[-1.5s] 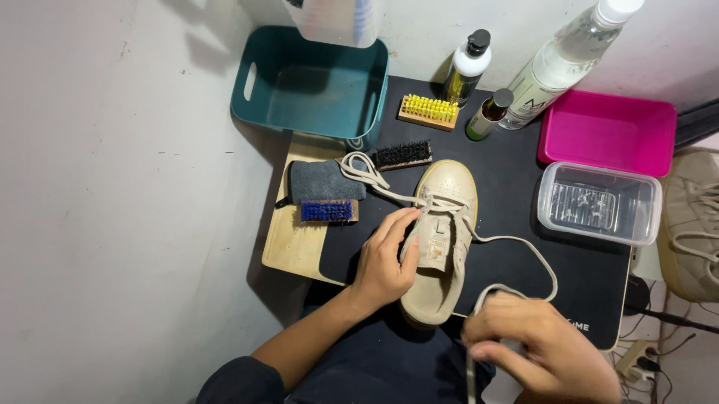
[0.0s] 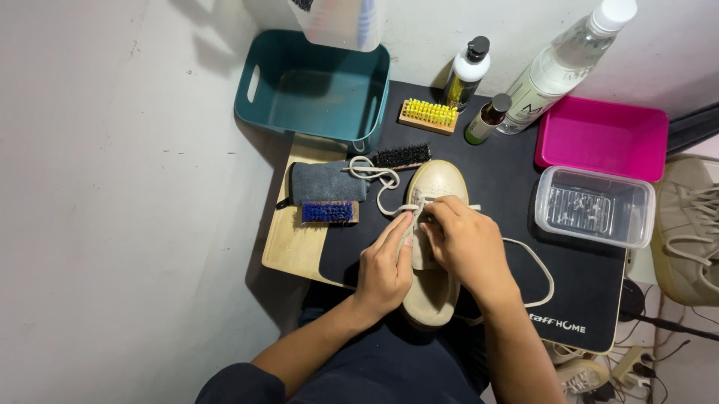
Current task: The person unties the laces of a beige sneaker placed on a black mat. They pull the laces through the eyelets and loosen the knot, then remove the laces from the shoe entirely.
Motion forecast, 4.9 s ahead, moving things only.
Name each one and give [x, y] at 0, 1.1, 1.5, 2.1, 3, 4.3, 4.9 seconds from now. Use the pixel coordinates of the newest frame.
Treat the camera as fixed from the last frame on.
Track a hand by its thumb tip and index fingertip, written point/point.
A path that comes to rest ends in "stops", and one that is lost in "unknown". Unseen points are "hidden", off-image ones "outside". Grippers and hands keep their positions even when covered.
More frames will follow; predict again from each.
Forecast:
beige shoelace: [422, 204] [424, 201] [449, 208] [434, 208] [475, 212] [465, 218] [464, 220]
left hand: [406, 238]/[412, 213] [402, 241]/[405, 215] [397, 240]/[402, 215] [411, 240]/[413, 211] [406, 237]/[410, 201] [406, 244]/[418, 211] [440, 235]/[441, 226]
right hand: [429, 226]/[429, 213] [427, 221]/[432, 213] [485, 207]/[494, 217] [438, 219]/[443, 212] [487, 229]/[497, 225] [444, 273]/[455, 278] [446, 261]/[463, 250]

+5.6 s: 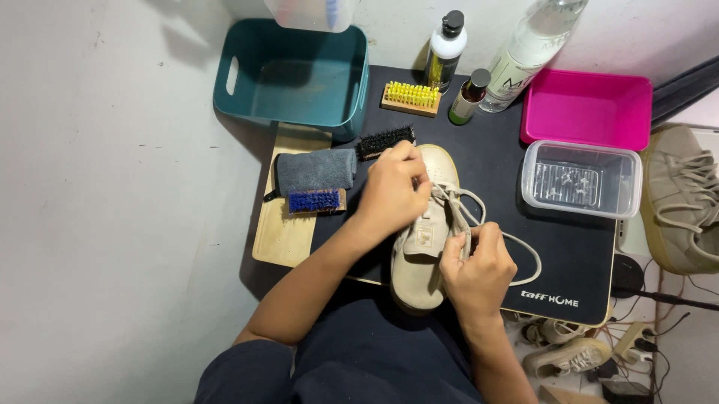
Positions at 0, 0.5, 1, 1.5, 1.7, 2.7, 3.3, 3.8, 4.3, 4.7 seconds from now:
beige shoelace: [454, 195] [442, 191] [452, 191] [408, 178] [413, 180] [401, 174] [389, 178] [409, 179] [382, 173] [377, 173]
left hand: [426, 184]/[420, 187] [429, 196]/[421, 186] [436, 200]/[430, 201] [337, 145]/[333, 150] [387, 168]/[381, 155] [320, 148]/[316, 147] [437, 197]/[433, 198] [380, 169]/[374, 168] [430, 202]/[425, 202] [423, 200]/[418, 202]
right hand: [470, 235]/[473, 239] [457, 233]/[463, 235] [451, 227]/[456, 214] [466, 231]/[469, 218] [463, 229]/[466, 216] [470, 231]/[475, 214] [461, 229]/[466, 208] [457, 228]/[461, 202] [451, 230]/[444, 194] [453, 230]/[446, 192]

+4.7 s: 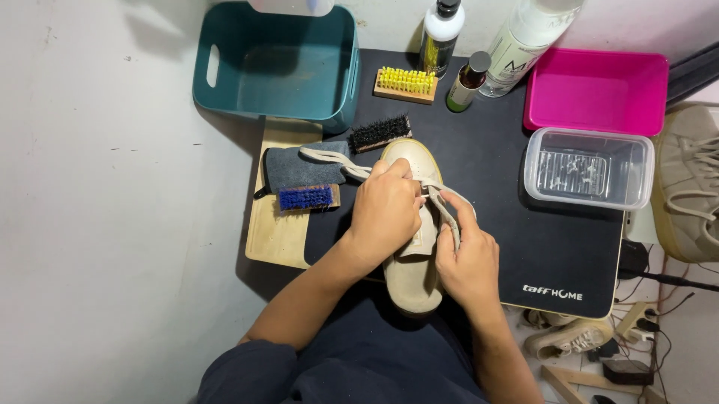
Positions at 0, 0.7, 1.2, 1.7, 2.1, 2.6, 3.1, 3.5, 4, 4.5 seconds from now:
beige shoelace: [366, 173] [409, 182] [429, 186] [401, 189] [416, 181] [404, 179] [369, 179] [407, 162] [436, 173] [375, 173]
left hand: [417, 199]/[411, 200] [399, 187]/[395, 174] [414, 180]/[409, 178] [417, 182]/[415, 187] [435, 184]/[417, 191] [401, 157]/[395, 169] [448, 182]/[436, 185] [384, 112]/[379, 140] [436, 140]/[425, 107] [461, 188]/[452, 169]
right hand: [448, 231]/[440, 191] [427, 224]/[436, 202] [467, 204]/[463, 215] outside/[361, 399] [428, 240]/[439, 213] [444, 242]/[444, 210] [444, 245]/[446, 211] [450, 252]/[449, 212] stops

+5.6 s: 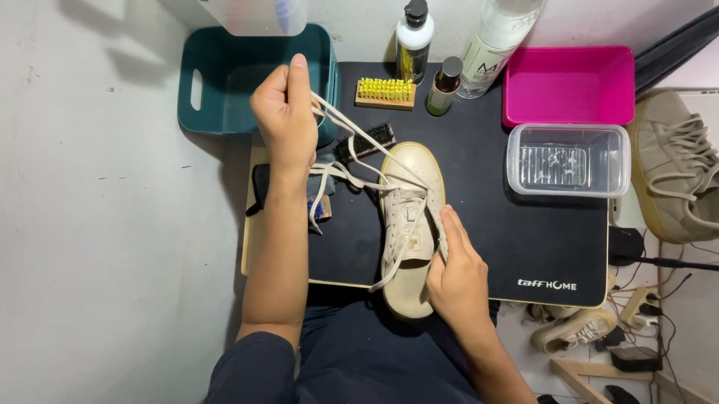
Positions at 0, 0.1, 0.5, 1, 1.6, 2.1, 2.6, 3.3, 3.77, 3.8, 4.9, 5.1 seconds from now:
beige shoelace: [371, 151] [372, 157] [357, 170] [355, 159] [367, 154] [363, 171] [366, 170] [366, 168] [372, 169] stops
left hand: [304, 63]/[299, 112] [324, 70]/[307, 112] [450, 186]/[444, 169] [447, 152]/[422, 163] [341, 65]/[315, 86] [439, 185]/[438, 188] [463, 156]/[437, 174] [434, 197]/[425, 200] [439, 200]/[430, 197] [439, 201]/[430, 197] [441, 195]/[437, 182] [439, 193]/[441, 181]
right hand: [447, 256]/[443, 211] [448, 254]/[445, 210] [442, 251]/[443, 211] [441, 256]/[445, 214] [450, 256]/[447, 211] [440, 249]/[443, 209] [439, 259]/[444, 217] [437, 186]/[441, 183] [455, 184]/[451, 186] stops

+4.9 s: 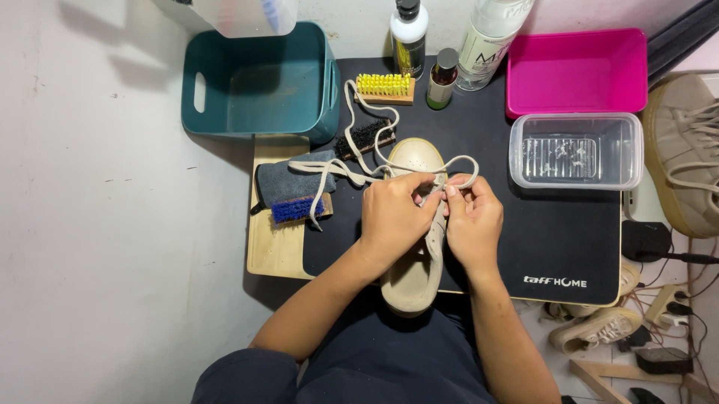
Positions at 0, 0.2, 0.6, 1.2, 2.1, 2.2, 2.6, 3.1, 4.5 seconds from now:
beige shoelace: [371, 168] [370, 169] [372, 171] [377, 173] [382, 151] [378, 159] [355, 159] [397, 181] [350, 169]
left hand: [437, 193]/[433, 179] [435, 191]/[437, 179] [440, 189]/[444, 179] [439, 192]/[445, 185] [406, 201]/[391, 180] [395, 194]/[390, 180] [380, 183]/[385, 180] [365, 184]/[367, 179] [300, 155]/[305, 162]
right hand: [454, 186]/[450, 184] [450, 185]/[448, 183] [457, 185]/[452, 185] [470, 184]/[461, 185] [458, 158]/[455, 147] [428, 160]/[444, 128] [389, 190]/[389, 178] [471, 162]/[450, 191] [398, 209]/[417, 223]

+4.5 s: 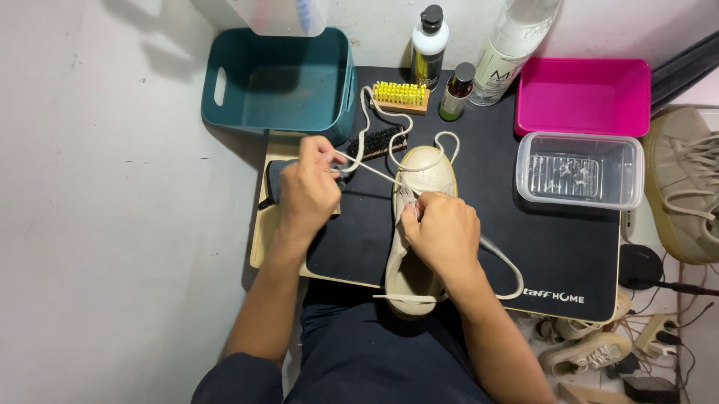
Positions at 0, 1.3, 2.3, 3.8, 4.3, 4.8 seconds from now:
beige shoelace: [368, 165] [311, 161] [365, 155] [357, 171] stops
left hand: [322, 148]/[326, 155] [144, 123]/[143, 124] [380, 175]/[378, 183] [399, 177]/[403, 193] [395, 179]/[396, 193] [402, 180]/[400, 178]
right hand: [409, 209]/[427, 225] [414, 208]/[429, 226] [403, 206]/[421, 216] [408, 189]/[412, 196] [422, 182]/[416, 182] [411, 181]/[407, 181]

